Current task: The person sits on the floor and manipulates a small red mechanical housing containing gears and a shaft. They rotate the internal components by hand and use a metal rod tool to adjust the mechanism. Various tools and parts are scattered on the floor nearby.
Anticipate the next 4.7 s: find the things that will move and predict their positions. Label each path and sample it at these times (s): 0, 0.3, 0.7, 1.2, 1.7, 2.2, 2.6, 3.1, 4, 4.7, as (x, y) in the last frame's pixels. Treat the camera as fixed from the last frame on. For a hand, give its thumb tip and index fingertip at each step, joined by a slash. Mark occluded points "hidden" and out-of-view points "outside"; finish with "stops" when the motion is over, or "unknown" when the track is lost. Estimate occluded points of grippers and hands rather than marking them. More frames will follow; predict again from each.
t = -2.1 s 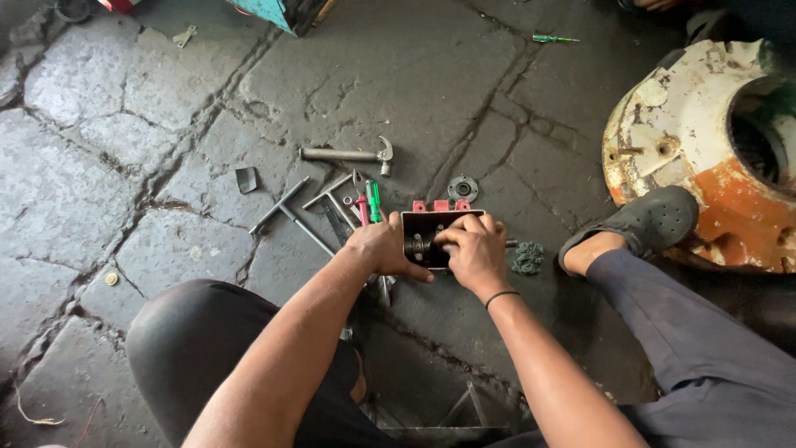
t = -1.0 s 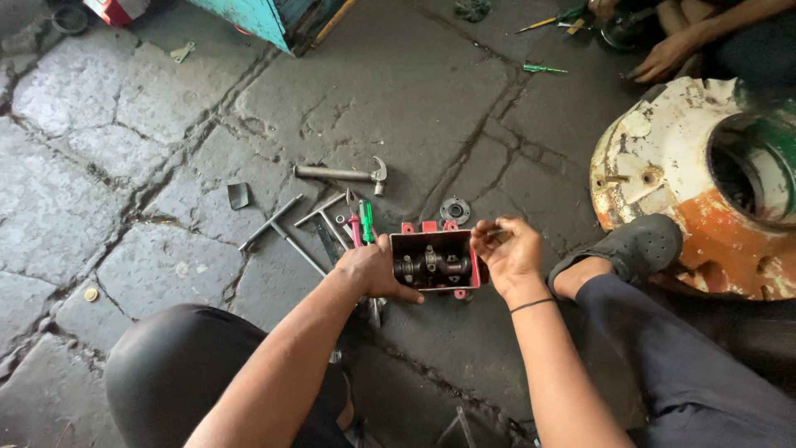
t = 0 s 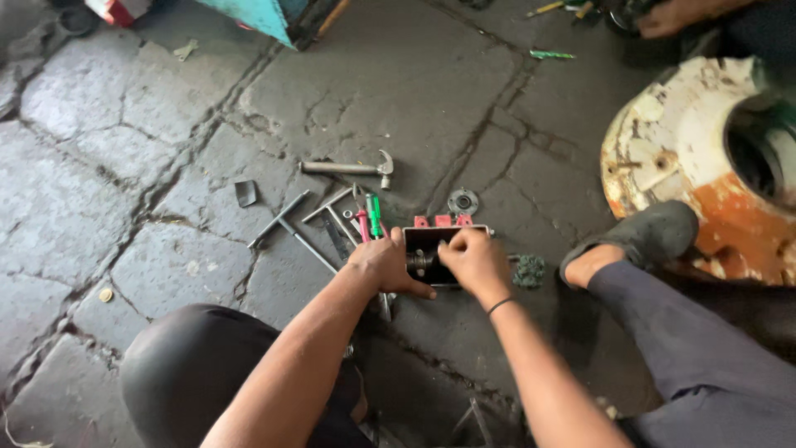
right hand: (442, 245)/(451, 248) (551, 236)/(556, 235) (508, 273)/(504, 274) (499, 254)/(501, 260) (534, 249)/(525, 255) (447, 231)/(458, 229) (432, 243)/(444, 240) (434, 244)/(439, 238) stops

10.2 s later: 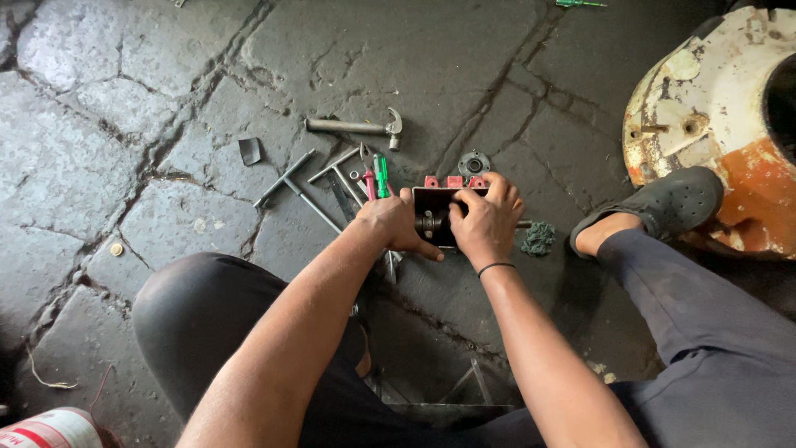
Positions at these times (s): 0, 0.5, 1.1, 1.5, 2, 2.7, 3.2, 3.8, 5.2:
small metal connecting rod cap: hidden hidden hidden hidden hidden hidden (451, 209) (549, 194) (511, 227)
right hand: (453, 206)/(458, 200) (451, 207)/(460, 202) (452, 206)/(460, 201) (449, 205)/(460, 203) (449, 205)/(461, 203) (449, 207)/(458, 201) (459, 194)/(467, 195) (571, 183)/(561, 192) (528, 244)/(525, 243)

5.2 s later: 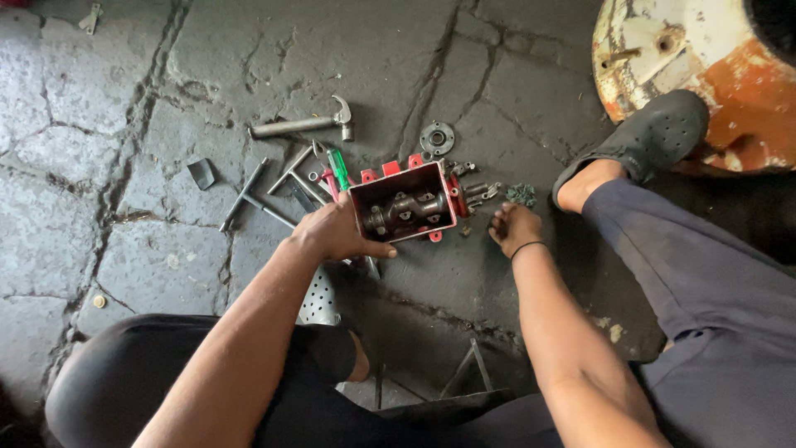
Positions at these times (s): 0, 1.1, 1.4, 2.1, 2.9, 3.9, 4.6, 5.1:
red pump housing with crankshaft: (402, 204) (410, 203) (409, 203) (409, 203) (421, 209) (418, 211) (412, 214) (404, 209)
left hand: (390, 260)/(355, 199) (378, 258)/(346, 197) (378, 257)/(345, 198) (378, 258)/(345, 199) (388, 266)/(357, 209) (388, 264)/(356, 210) (379, 263)/(348, 203) (387, 264)/(346, 214)
right hand: (509, 207)/(506, 207) (374, 208)/(382, 198) (376, 209)/(379, 196) (373, 205)/(378, 196) (383, 209)/(387, 197) (380, 215)/(385, 204) (369, 272)/(374, 273) (340, 287)/(346, 271)

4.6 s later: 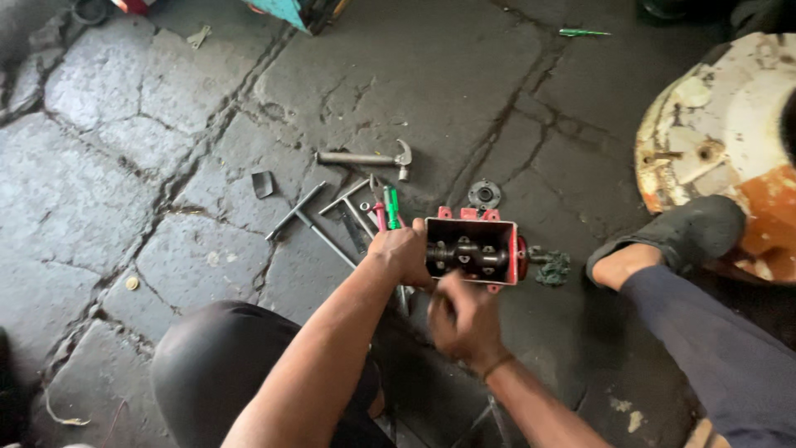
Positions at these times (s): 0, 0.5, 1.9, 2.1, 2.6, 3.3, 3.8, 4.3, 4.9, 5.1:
large T-handle socket wrench: (306, 220) (306, 220) (439, 356) (645, 379) (795, 238) (655, 337) (610, 247) (523, 259) (503, 263) (503, 265)
left hand: (433, 291)/(411, 230) (440, 293)/(406, 240) (432, 304)/(419, 244) (434, 297)/(420, 238) stops
right hand: (435, 295)/(438, 298) (370, 310)/(377, 296) (775, 392)/(773, 374) outside (742, 412)/(655, 350) (669, 283)/(567, 195) (597, 124)/(605, 196) (504, 151)/(515, 208) (494, 160)/(502, 217) (484, 176)/(475, 207)

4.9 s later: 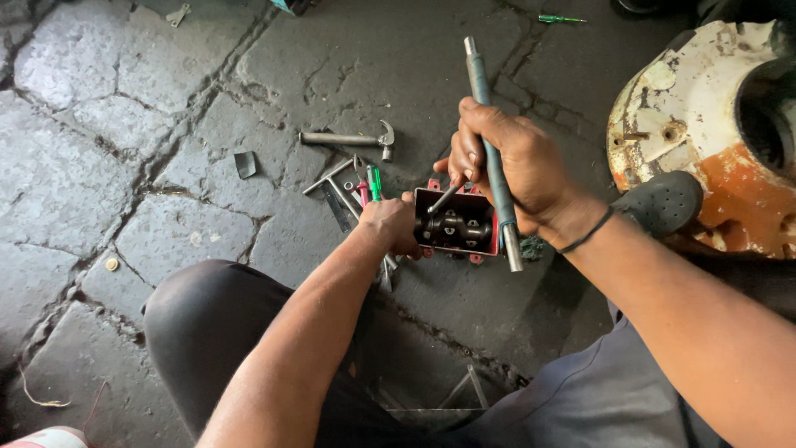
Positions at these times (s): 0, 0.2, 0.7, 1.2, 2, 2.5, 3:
red pump housing with crankshaft: (455, 223) (454, 223) (457, 215) (472, 206) (470, 204) (452, 216) (424, 214)
large T-handle socket wrench: (478, 164) (478, 163) (480, 164) (530, 123) (512, 119) (492, 144) (449, 159)
left hand: (418, 260)/(403, 207) (418, 260)/(403, 206) (422, 260)/(409, 216) (445, 243)/(414, 207) (452, 242)/(414, 200) (424, 244)/(403, 197) (418, 238)/(415, 206)
right hand: (471, 102)/(478, 156) (463, 116)/(455, 149) (464, 151)/(467, 140) (529, 83)/(549, 61) (473, 93)/(514, 103) (430, 138)/(475, 128) (450, 192)/(430, 168)

